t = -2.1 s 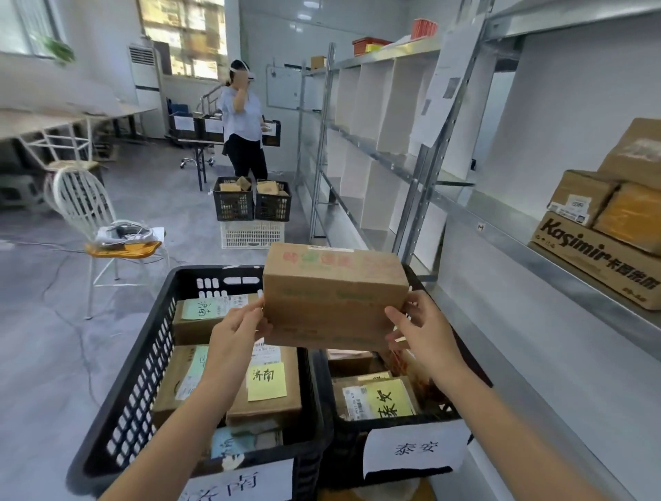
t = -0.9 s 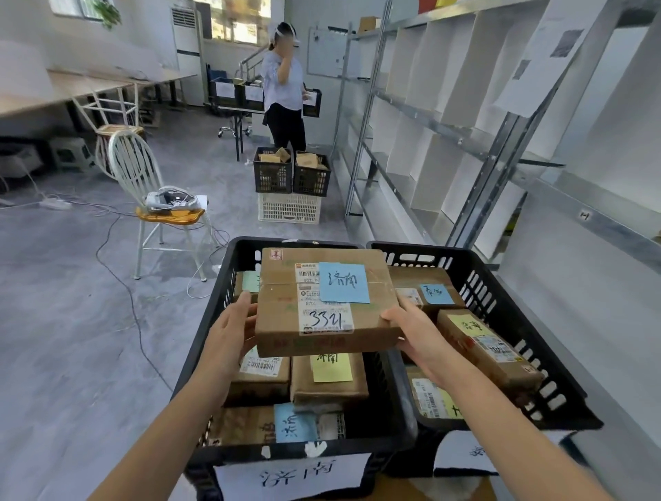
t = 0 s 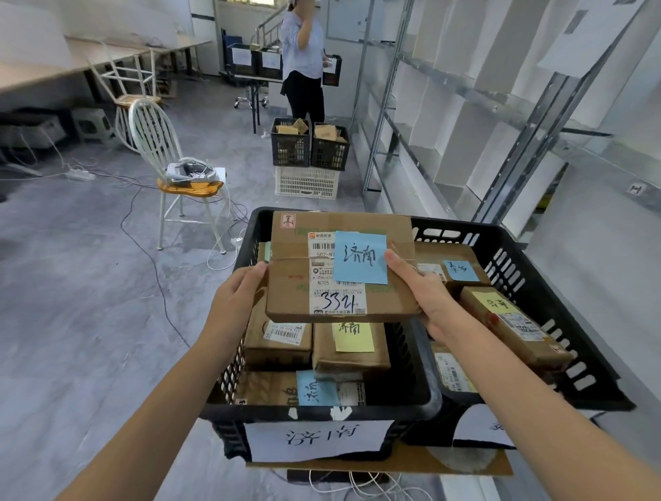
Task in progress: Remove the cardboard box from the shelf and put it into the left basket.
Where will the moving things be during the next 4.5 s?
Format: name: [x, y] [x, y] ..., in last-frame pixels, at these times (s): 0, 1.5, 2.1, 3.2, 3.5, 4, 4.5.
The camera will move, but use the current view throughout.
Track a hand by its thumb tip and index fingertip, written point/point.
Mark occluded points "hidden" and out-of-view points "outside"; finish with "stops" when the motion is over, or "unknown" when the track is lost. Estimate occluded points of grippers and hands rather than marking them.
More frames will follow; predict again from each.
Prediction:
cardboard box marked 3321 with blue note: [342, 267] [298, 367] [299, 368] [293, 365] [315, 312] [277, 321] [278, 318]
left hand: [262, 265]/[275, 270] [312, 323]/[311, 317] [317, 323]/[316, 321] [309, 310]/[301, 329] [257, 260]/[257, 252] [258, 280]/[255, 273] [278, 294]/[278, 287]
right hand: [383, 257]/[379, 270] [339, 328]/[341, 340] [346, 305]/[344, 328] [331, 320]/[336, 337] [357, 290]/[356, 309] [313, 332]/[316, 345] [336, 303]/[332, 316]

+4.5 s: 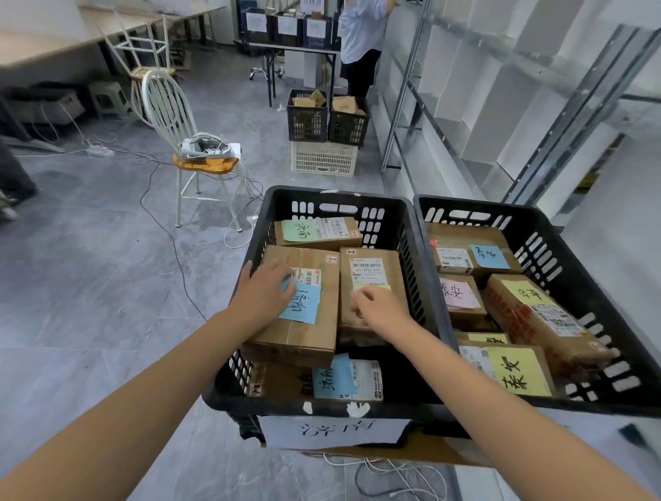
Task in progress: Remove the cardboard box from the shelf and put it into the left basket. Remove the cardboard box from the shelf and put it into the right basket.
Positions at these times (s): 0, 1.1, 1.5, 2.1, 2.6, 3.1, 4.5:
cardboard box marked 3321 with blue note: [293, 304] hidden hidden hidden hidden hidden [311, 310]
small clear-taped box with blue note: hidden hidden hidden outside outside outside [595, 288]
left hand: [293, 279]/[294, 272] outside outside outside outside outside [522, 284]/[527, 272]

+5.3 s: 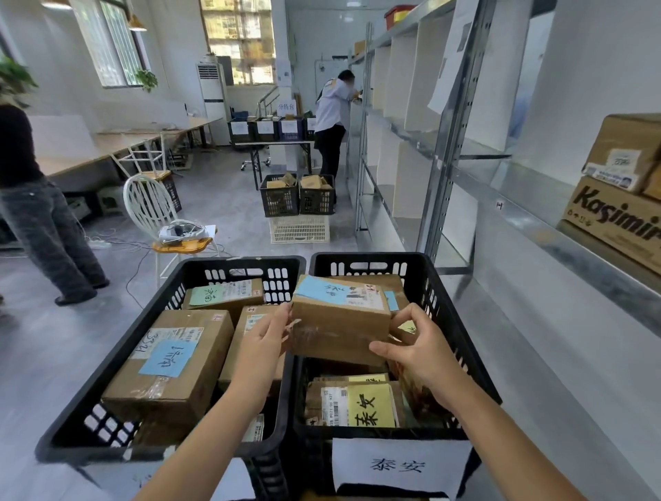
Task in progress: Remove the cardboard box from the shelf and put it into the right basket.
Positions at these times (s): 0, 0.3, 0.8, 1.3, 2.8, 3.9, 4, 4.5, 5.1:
small clear-taped box with blue note: [341, 318] [337, 324] [316, 325] [259, 329] [340, 347] [347, 353] stops
orange tape-wrapped box: [654, 183] [654, 183] [654, 183] [654, 183] [654, 183] [654, 183] [654, 183] [654, 183] outside
left hand: [287, 303]/[302, 302] [290, 311]/[301, 313] [278, 324]/[281, 324] [209, 332]/[222, 322] [311, 322]/[316, 311] [445, 237]/[449, 202] [467, 222]/[471, 187] outside outside
right hand: [367, 347]/[391, 330] [371, 327]/[385, 338] [349, 312]/[353, 302] [300, 316]/[301, 303] [360, 332]/[372, 332] [494, 220]/[521, 176] [528, 194]/[564, 144] outside outside

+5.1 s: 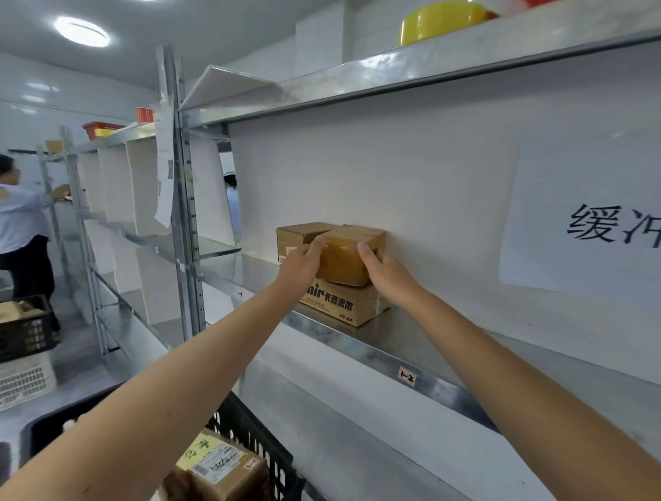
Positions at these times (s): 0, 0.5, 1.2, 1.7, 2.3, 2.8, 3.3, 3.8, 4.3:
orange tape-wrapped box: [349, 255] [324, 222] [125, 399] [84, 463] [107, 462] [113, 449] [129, 449] [146, 408] [155, 393]
left hand: [325, 232]/[326, 247] [292, 211]/[290, 224] [106, 409]/[102, 390] [56, 488]/[38, 469] [121, 473]/[57, 471] [93, 467]/[70, 469] [89, 473]/[83, 464] [74, 458]/[92, 443] [42, 483]/[50, 463]
right hand: [358, 239]/[361, 249] [348, 216]/[350, 212] [181, 380]/[175, 363] [130, 442]/[121, 451] [127, 460]/[142, 434] [152, 429]/[133, 451] [150, 455]/[155, 431] [166, 411]/[171, 393] [172, 393]/[177, 390]

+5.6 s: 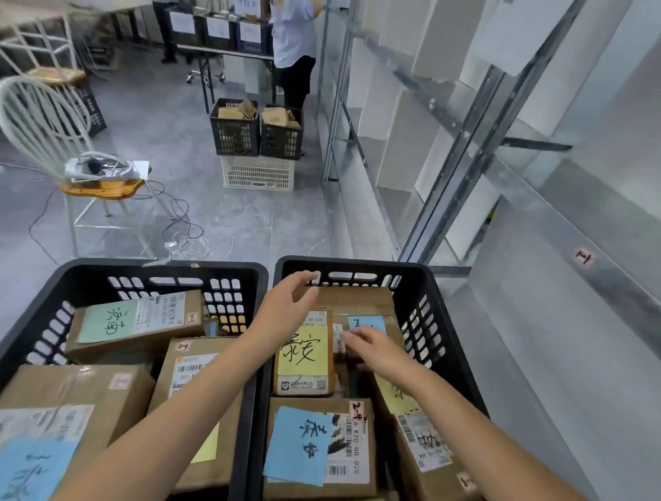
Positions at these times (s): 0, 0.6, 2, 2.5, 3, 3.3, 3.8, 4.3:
small cardboard box with yellow note: outside outside outside outside [497, 428] [439, 479] [470, 490] outside
left hand: [316, 287]/[319, 271] [424, 353]/[419, 307] outside outside [443, 421]/[422, 375] [387, 442]/[378, 377] [416, 479]/[423, 419] [393, 483]/[393, 415]
right hand: [338, 332]/[341, 334] [489, 352]/[491, 318] outside unknown

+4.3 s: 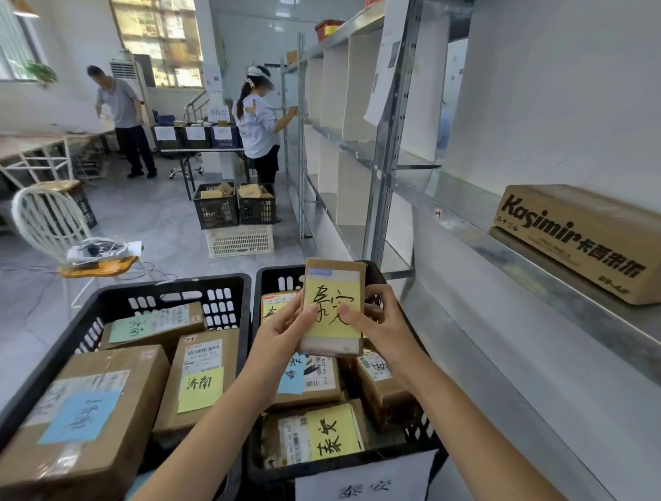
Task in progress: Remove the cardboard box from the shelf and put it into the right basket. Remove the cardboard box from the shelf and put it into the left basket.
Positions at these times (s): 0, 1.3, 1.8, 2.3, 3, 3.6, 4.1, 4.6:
small cardboard box with yellow note: [333, 307] [315, 271] [299, 272] [298, 274] [279, 269] [282, 279] stops
left hand: [317, 309]/[319, 290] [286, 276]/[287, 270] [283, 292]/[289, 286] [284, 290]/[289, 284] [295, 282]/[295, 277] [411, 229]/[403, 217] [533, 186]/[509, 180] [553, 197]/[525, 222]
right hand: [338, 307]/[355, 292] [322, 262]/[323, 261] [300, 267]/[296, 266] [309, 257]/[315, 259] [324, 262]/[328, 260] [417, 218]/[430, 211] outside outside

